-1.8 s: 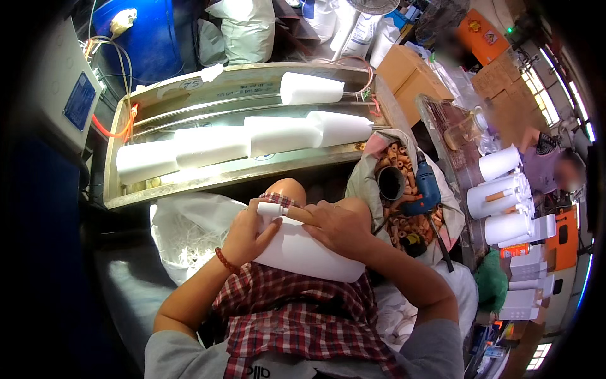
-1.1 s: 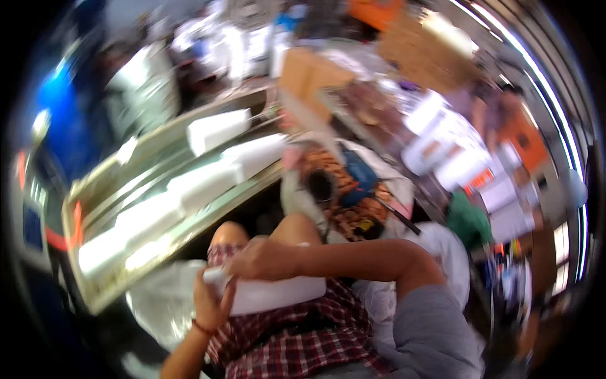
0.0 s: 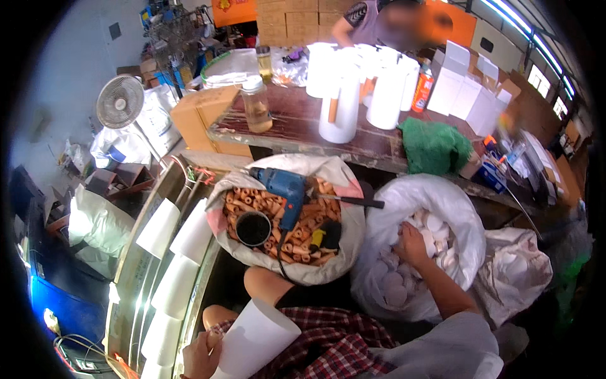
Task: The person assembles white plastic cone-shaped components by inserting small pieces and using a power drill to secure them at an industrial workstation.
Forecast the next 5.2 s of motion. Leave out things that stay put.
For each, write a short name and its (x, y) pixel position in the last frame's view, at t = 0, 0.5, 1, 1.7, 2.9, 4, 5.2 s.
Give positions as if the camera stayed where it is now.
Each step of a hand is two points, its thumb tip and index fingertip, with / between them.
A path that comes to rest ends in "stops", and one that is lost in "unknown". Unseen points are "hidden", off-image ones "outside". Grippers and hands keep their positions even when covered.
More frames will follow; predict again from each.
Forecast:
white plastic pitcher: (254, 341) (167, 302) (180, 297) (166, 312) (155, 346) (157, 336) (214, 342)
wooden handle: (214, 336) (213, 333) (212, 329) (194, 343) (191, 368) hidden hidden
white plastic lid: hidden hidden (209, 293) (182, 319) (179, 335) hidden hidden
yellow and black cloth: (325, 236) (325, 236) (325, 236) (325, 236) hidden (152, 281) (162, 365)
left hand: (220, 343)/(212, 337) (167, 328)/(172, 325) (193, 329)/(197, 324) (182, 342)/(187, 334) (183, 366)/(179, 368) (153, 356)/(131, 348) (184, 364)/(170, 357)
right hand: (396, 247)/(400, 230) (400, 248)/(405, 233) (228, 311)/(212, 277) (206, 327)/(169, 313) (180, 337)/(200, 352) (164, 286)/(152, 271) (164, 357)/(159, 352)

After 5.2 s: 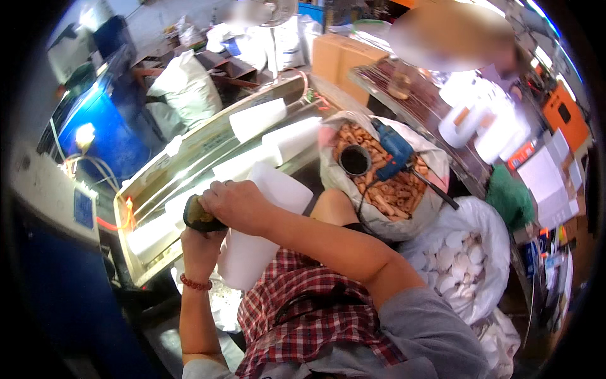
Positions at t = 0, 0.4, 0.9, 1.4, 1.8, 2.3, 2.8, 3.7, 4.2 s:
white plastic pitcher: (263, 227) (290, 268) (284, 257) (292, 259) (292, 259) (292, 259) (292, 259) (292, 259) (280, 275)
wooden handle: hidden (254, 236) (263, 235) (272, 234) (272, 234) (272, 234) (272, 234) (272, 234) (252, 247)
yellow and black cloth: (202, 214) (350, 214) (407, 214) stops
blue power drill: (394, 149) (394, 149) (394, 149) (397, 147) (404, 144) (401, 181) (353, 215) stops
left hand: (223, 227)/(213, 214) (268, 245)/(268, 227) (292, 227)/(286, 225) (345, 167)/(347, 163) (344, 164)/(343, 163) (289, 171)/(288, 172) (259, 207)/(257, 203) (261, 211)/(258, 199) (252, 241)/(252, 244)
right hand: (213, 207)/(211, 200) (353, 210)/(353, 195) (405, 180)/(407, 178) (397, 156)/(393, 161) (405, 154)/(400, 156) (414, 206)/(405, 204) (376, 225)/(364, 235) (377, 223)/(367, 232) (381, 223)/(370, 227)

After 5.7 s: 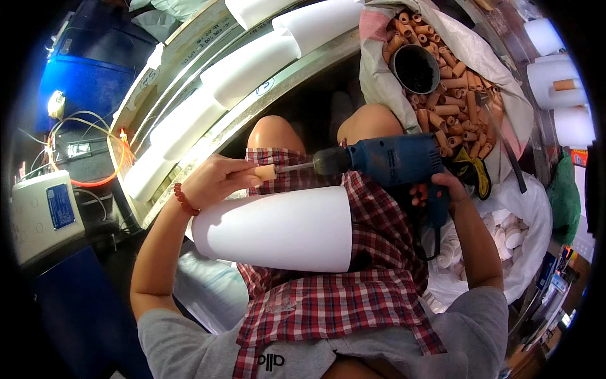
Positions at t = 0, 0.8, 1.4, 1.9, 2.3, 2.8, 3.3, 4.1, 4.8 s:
white plastic pitcher: (275, 229) (283, 249) (316, 249) (329, 218) (336, 246) (354, 237) (552, 89) (540, 67) (578, 124)
wooden handle: (258, 173) (256, 190) (259, 212) (266, 210) (369, 178) (493, 136) (551, 115) (571, 114) hidden
blue power drill: (398, 161) (405, 169) (485, 96) (466, 55) stops
left hand: (256, 184)/(258, 168) (259, 213)/(255, 200) (280, 222)/(258, 212) (281, 222)/(268, 194) (263, 198)/(253, 164) (133, 184)/(154, 163) (186, 175)/(203, 173) (182, 200)/(181, 199) (232, 237)/(228, 231)
right hand: (433, 178)/(414, 164) (440, 198)/(427, 181) (498, 127)/(487, 115) (465, 69)/(460, 71) (289, 227)/(275, 201) (326, 178)/(321, 158) (561, 92)/(547, 92) (545, 58)/(548, 60) (549, 116)/(547, 111)

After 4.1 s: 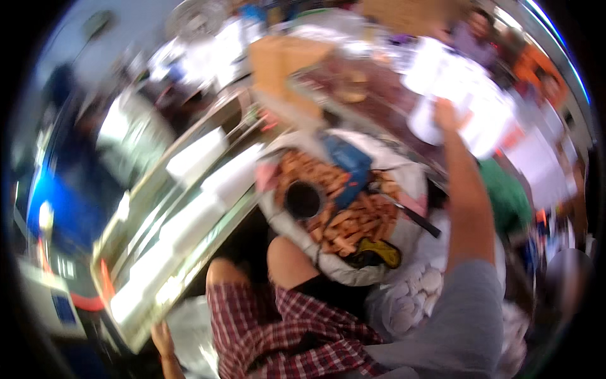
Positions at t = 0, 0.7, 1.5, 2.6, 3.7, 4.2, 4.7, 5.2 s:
white plastic pitcher: (434, 118) (481, 136) stops
wooden handle: (457, 146) (476, 129) stops
yellow and black cloth: (374, 254) (374, 254) (374, 254) (374, 254) (374, 254) (374, 254) (374, 254) (392, 257)
white plastic pitcher: hidden (199, 364) (191, 377) (213, 348) (175, 191) (164, 196) stops
white plastic pitcher: (233, 175) (233, 175) (233, 175) (233, 175) (233, 175) (239, 170) (224, 195) (187, 169)
left hand: (164, 320)/(163, 319) (214, 357)/(210, 352) outside (189, 348)/(200, 341) (148, 192)/(142, 199) (275, 163)/(280, 149) (247, 185)/(241, 176) (169, 150)/(157, 148)
right hand: (435, 107)/(439, 105) (448, 159)/(447, 156) (251, 296)/(238, 285) (219, 368)/(191, 362) (216, 282)/(209, 267) (211, 294)/(204, 278) (214, 298)/(204, 287) (353, 259)/(358, 241)

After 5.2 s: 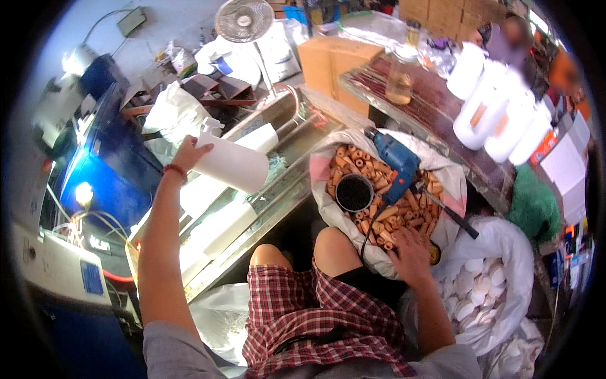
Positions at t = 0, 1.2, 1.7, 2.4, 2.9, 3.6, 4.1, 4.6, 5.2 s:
yellow and black cloth: (426, 252) (210, 164) (190, 188) (241, 219) (408, 242) (410, 231) stops
white plastic pitcher: (230, 163) (192, 215) (201, 226) (213, 234) (257, 294) (286, 302) (286, 307) (283, 312) (289, 314)
wooden handle: hidden hidden hidden hidden hidden hidden (307, 265) (252, 291) (257, 295)
left hand: (212, 145)/(200, 144) (196, 238)/(180, 233) (195, 244)/(181, 239) (173, 266)/(183, 250) (196, 301)/(211, 292) (237, 305)/(227, 289) (243, 303)/(229, 288) (246, 305)/(231, 291) (260, 310)/(237, 293)
right hand: (390, 252)/(394, 235) (216, 178)/(211, 161) (198, 201)/(197, 192) (244, 233)/(238, 205) (410, 249)/(414, 233) (416, 203)/(425, 197) (309, 268)/(308, 252) (260, 300)/(251, 286) (260, 305)/(265, 293)

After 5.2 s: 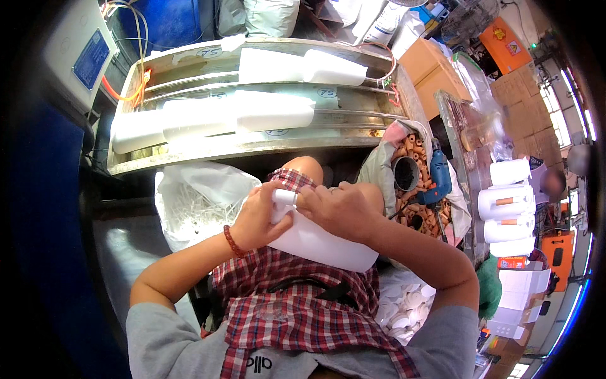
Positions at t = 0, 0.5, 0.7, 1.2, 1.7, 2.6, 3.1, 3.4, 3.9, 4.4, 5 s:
white plastic pitcher: (322, 239) (329, 244) (314, 229) (312, 227) (298, 175) (312, 110) (305, 112) (303, 112) (307, 107) (299, 112) (293, 107)
wooden handle: (305, 201) (284, 202) (276, 202) (285, 191) (270, 135) (283, 147) (278, 151) (276, 151) (277, 145) (270, 154) (264, 153)
white plastic lid: hidden hidden hidden (411, 300) (411, 300) (368, 139) (355, 138) (355, 139) (356, 131) (349, 138) (343, 131)
left hand: (289, 219)/(280, 186) (288, 221)/(284, 190) (264, 215)/(255, 184) (280, 201)/(283, 183) (275, 149)/(269, 142) (299, 143)/(303, 143) (298, 146)/(300, 146) (296, 147)/(297, 144) (293, 144)/(298, 143) (287, 147)/(291, 144) (278, 141)/(281, 140)
right hand: (303, 214)/(314, 203) (310, 213)/(310, 207) (419, 216)/(414, 201) (404, 310)/(420, 304) (398, 306)/(420, 298) (365, 166)/(387, 118) (350, 164)/(372, 123) (350, 164)/(369, 123) (359, 166)/(370, 124) (346, 171)/(370, 131) (338, 164)/(358, 128)

